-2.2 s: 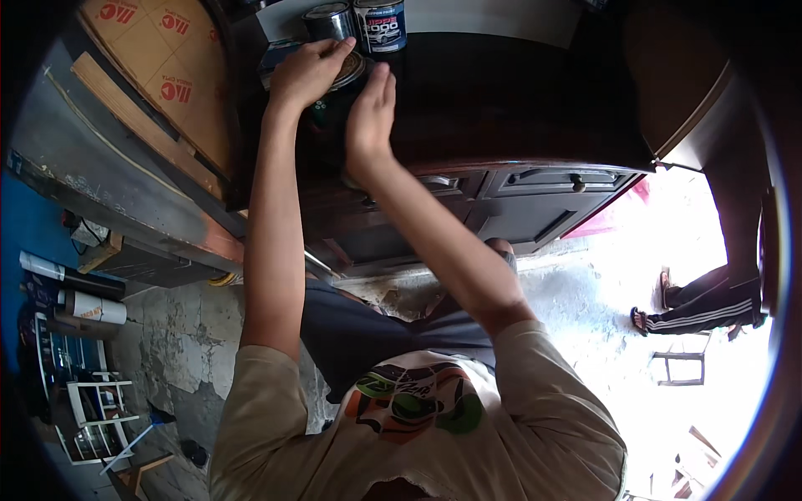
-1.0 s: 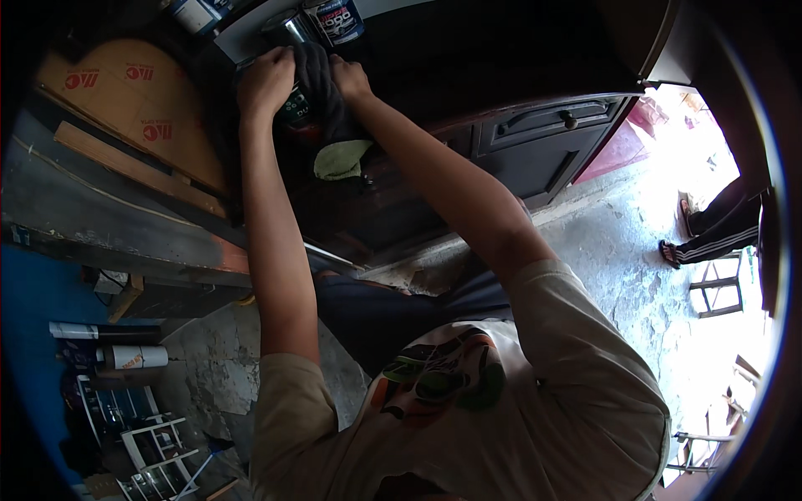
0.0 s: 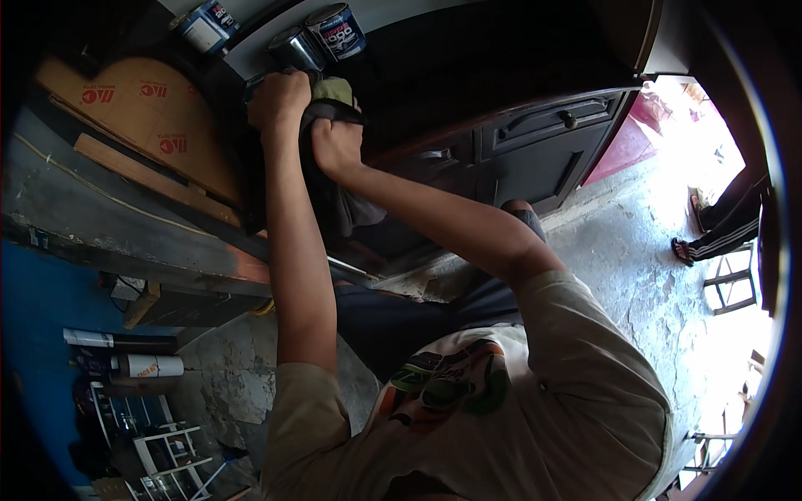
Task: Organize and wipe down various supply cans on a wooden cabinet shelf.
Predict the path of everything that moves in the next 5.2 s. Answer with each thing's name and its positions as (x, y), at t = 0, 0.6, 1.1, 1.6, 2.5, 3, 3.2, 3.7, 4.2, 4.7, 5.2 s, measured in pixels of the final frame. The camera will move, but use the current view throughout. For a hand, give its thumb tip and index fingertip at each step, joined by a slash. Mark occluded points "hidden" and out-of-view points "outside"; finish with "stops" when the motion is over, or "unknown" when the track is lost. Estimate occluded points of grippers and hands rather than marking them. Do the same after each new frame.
green and red paint can: hidden hidden (306, 106) (314, 115) (308, 114) (312, 112) (322, 93) (326, 105) (315, 88) (313, 114) (310, 110)
gray and green cloth: (330, 120) (322, 108) (343, 102) (363, 147) (347, 129) (348, 116) (341, 136) (373, 143) (329, 127) (359, 150) (341, 139)
left hand: (293, 72)/(286, 92) (312, 54)/(325, 64) (299, 66)/(293, 82) (300, 67)/(301, 83) (301, 62)/(304, 74) (302, 67)/(303, 83) (302, 69)/(298, 90) (304, 62)/(283, 89) (321, 66)/(306, 89) (318, 64)/(298, 86) (308, 61)/(296, 83)
right hand: (322, 101)/(331, 92) (310, 112)/(323, 101) (326, 109)/(329, 94) (340, 68)/(325, 81) (329, 141)/(322, 138) (343, 115)/(338, 113) (329, 139)/(328, 131) (362, 62)/(350, 72) (298, 152)/(333, 102) (342, 76)/(342, 89) (337, 152)/(340, 138)

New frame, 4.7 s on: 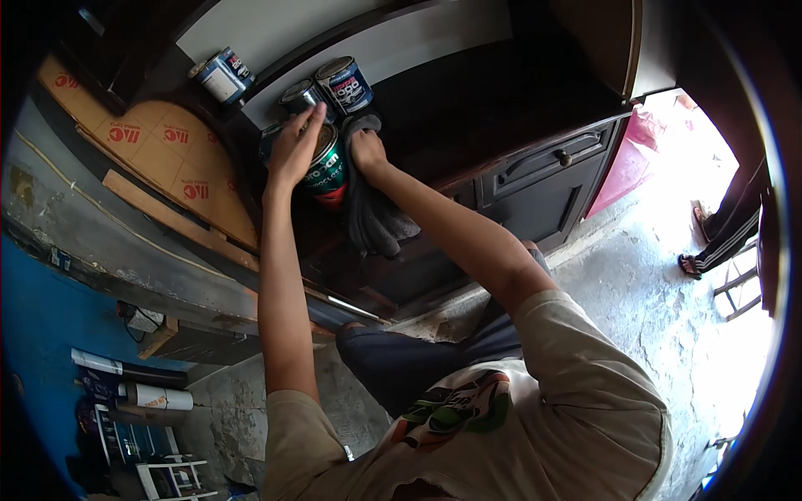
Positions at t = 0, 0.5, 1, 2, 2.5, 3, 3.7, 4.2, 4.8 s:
green and red paint can: (326, 167) (323, 163) (329, 163) (315, 125) stops
gray and green cloth: (370, 200) (353, 191) (416, 190) (414, 172) (437, 176) (431, 255) (358, 292) (352, 309) (354, 310)
yellow and red paint can: outside outside outside outside outside outside outside outside (390, 126)
left hand: (329, 120)/(312, 140) (320, 117)/(309, 136) (343, 149)/(281, 130) (356, 122)/(318, 106) (415, 192)/(425, 179) (428, 254)/(441, 243) (341, 262)/(350, 243) (325, 280)/(334, 261) (339, 304)/(350, 282)
right hand: (351, 130)/(352, 142) (349, 204)/(352, 190) (409, 167)/(402, 149) (419, 165)/(417, 151) (435, 183)/(426, 155) (415, 249)/(371, 222) outside outside (419, 140)/(407, 78)

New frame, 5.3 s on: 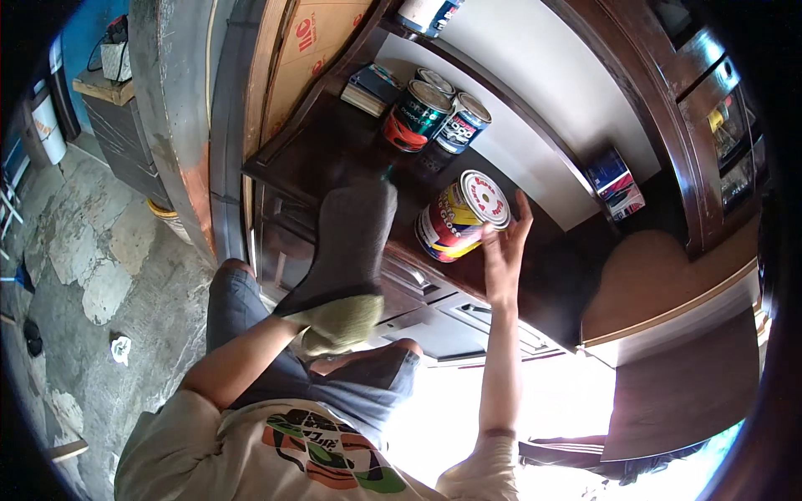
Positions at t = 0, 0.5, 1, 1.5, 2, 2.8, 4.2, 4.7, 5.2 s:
gray and green cloth: (345, 263) (444, 230) (428, 215) (447, 229) (443, 215) (440, 207) (468, 235) (420, 238) (442, 269)
yellow and red paint can: (461, 217) (482, 203) (476, 227) (485, 226) (493, 225) (474, 221) (493, 210) (471, 214) (472, 211)
left hand: (341, 241)/(375, 243) (468, 225)/(474, 195) (455, 179)/(467, 176) (443, 209)/(470, 198) (464, 194)/(481, 182) (474, 187)/(484, 193) (456, 196)/(472, 185) (427, 216)/(421, 198) (460, 259)/(458, 230)
right hand: (481, 228)/(517, 195) (476, 154)/(471, 186) (470, 158)/(471, 175) (478, 163)/(479, 180) (476, 166)/(478, 163) (487, 160)/(490, 160) (465, 162)/(473, 170) (471, 165)/(482, 177) (481, 163)/(489, 173)

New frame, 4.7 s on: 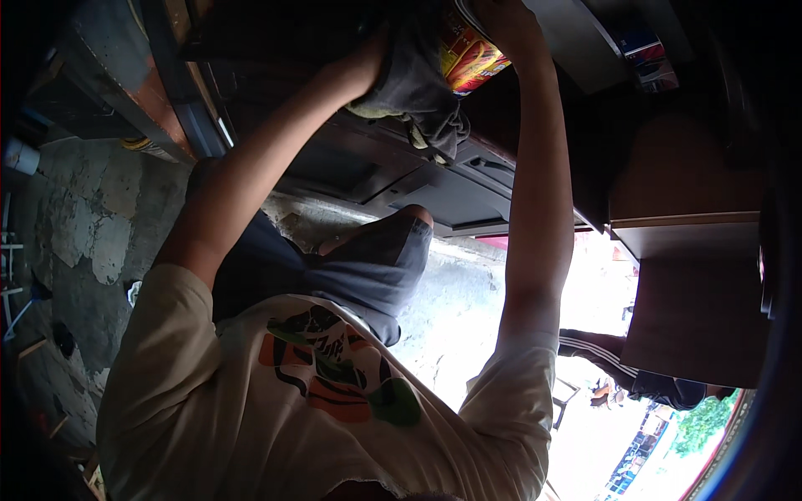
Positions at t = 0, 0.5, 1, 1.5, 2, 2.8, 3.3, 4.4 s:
gray and green cloth: (411, 85) (438, 114) (434, 71) (440, 113) (400, 24) (426, 45) (459, 23) (475, 35)
yellow and red paint can: (470, 53) (471, 49) (499, 62) (464, 52) (458, 73) (455, 74) (458, 71) (451, 84)
left hand: (415, 58)/(407, 41) (460, 101)/(454, 68) (446, 37)/(445, 23) (467, 105)/(440, 61) (426, 16)/(438, 8) (498, 43)/(496, 25) (488, 29)/(488, 17) (495, 26)/(496, 19)
right hand: outside/(479, 15) outside/(488, 10) outside/(482, 12) outside/(485, 19) outside/(481, 18) (471, 4)/(476, 16) outside/(520, 3) (603, 79)/(541, 15)

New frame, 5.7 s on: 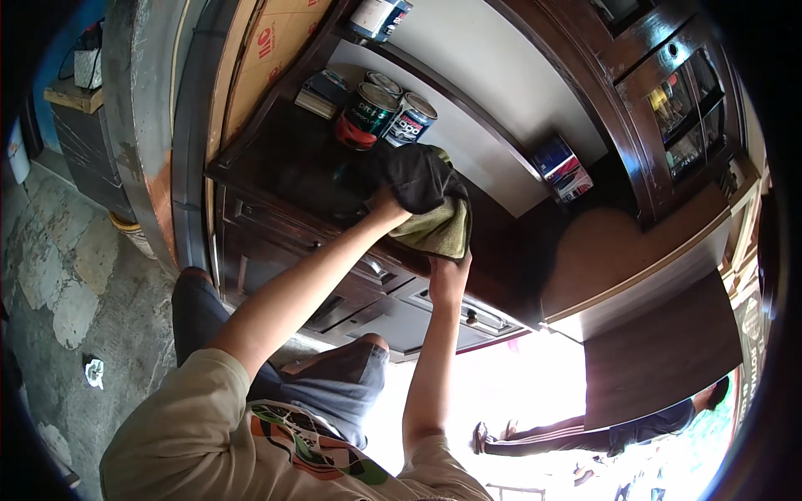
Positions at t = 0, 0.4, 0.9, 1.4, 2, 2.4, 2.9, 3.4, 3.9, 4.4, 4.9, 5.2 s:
gray and green cloth: (426, 198) (418, 214) (320, 249) (284, 293) (286, 317) (281, 312) (261, 305) (261, 312) (259, 324) stops
yellow and red paint can: hidden (436, 182) (413, 167) (406, 142) stops
open blue can: (555, 159) (555, 159) (555, 159) (555, 159) (555, 159) (555, 159) (557, 159) (544, 149) (455, 207) (442, 222) (439, 232) (438, 241)
left hand: (433, 192)/(432, 175) (404, 233)/(395, 201) (318, 254)/(324, 231) (290, 268)/(315, 269) (297, 329)/(310, 305) (292, 319)/(298, 306) (289, 300)/(287, 297) (292, 301)/(289, 300) (276, 337)/(277, 314) (261, 331)/(259, 309) (267, 327)/(267, 305) (267, 328)/(267, 305)
right hand: (440, 239)/(450, 222) (425, 242)/(444, 220) (414, 190)/(439, 172) (399, 159)/(435, 150) (430, 181)/(454, 164) (540, 158)/(581, 162) (541, 152)/(579, 158) (527, 151)/(564, 153) (429, 236)/(472, 219) (424, 245)/(452, 236) (425, 253)/(449, 250) (419, 263)/(447, 261)

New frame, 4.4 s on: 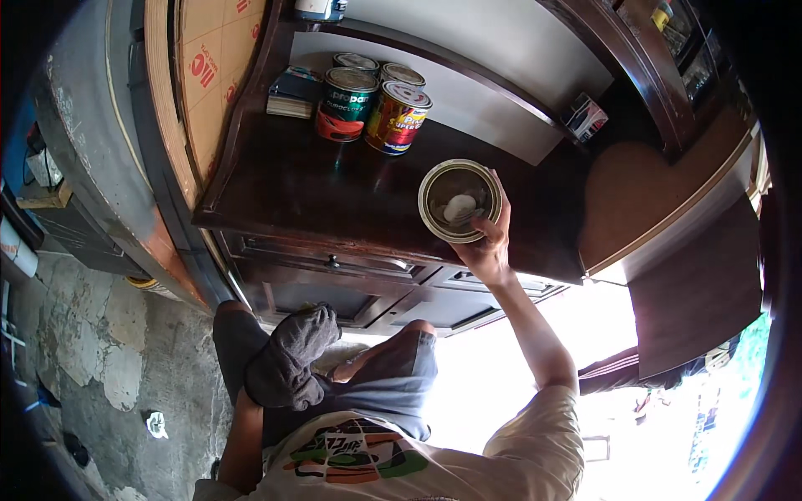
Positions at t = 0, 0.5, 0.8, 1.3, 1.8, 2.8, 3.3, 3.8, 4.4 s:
gray and green cloth: (292, 358) (295, 357) (295, 356) (293, 353) (286, 346) (305, 326) (299, 332) (297, 336) (289, 348)
open blue can: (460, 202) (459, 214) (460, 224) (478, 167) (446, 111) stops
printed can with white lid: (584, 118) (584, 118) (584, 118) (584, 118) (584, 118) (583, 117) (584, 117) (582, 118) (456, 189)
left hand: (299, 358)/(292, 336) (304, 353)/(299, 330) (305, 353)/(300, 330) (303, 351)/(299, 327) (304, 340)/(301, 316) (333, 315)/(333, 295) (294, 305)/(286, 300) (268, 314)/(264, 320) (276, 321)/(271, 322)
right hand: (446, 228)/(475, 216) (449, 236)/(474, 232) (445, 250)/(474, 245) (461, 195)/(506, 174) (436, 122)/(467, 105) (572, 114)/(611, 114) (573, 112)/(603, 112) (572, 122)/(606, 125) (455, 219)/(490, 181)

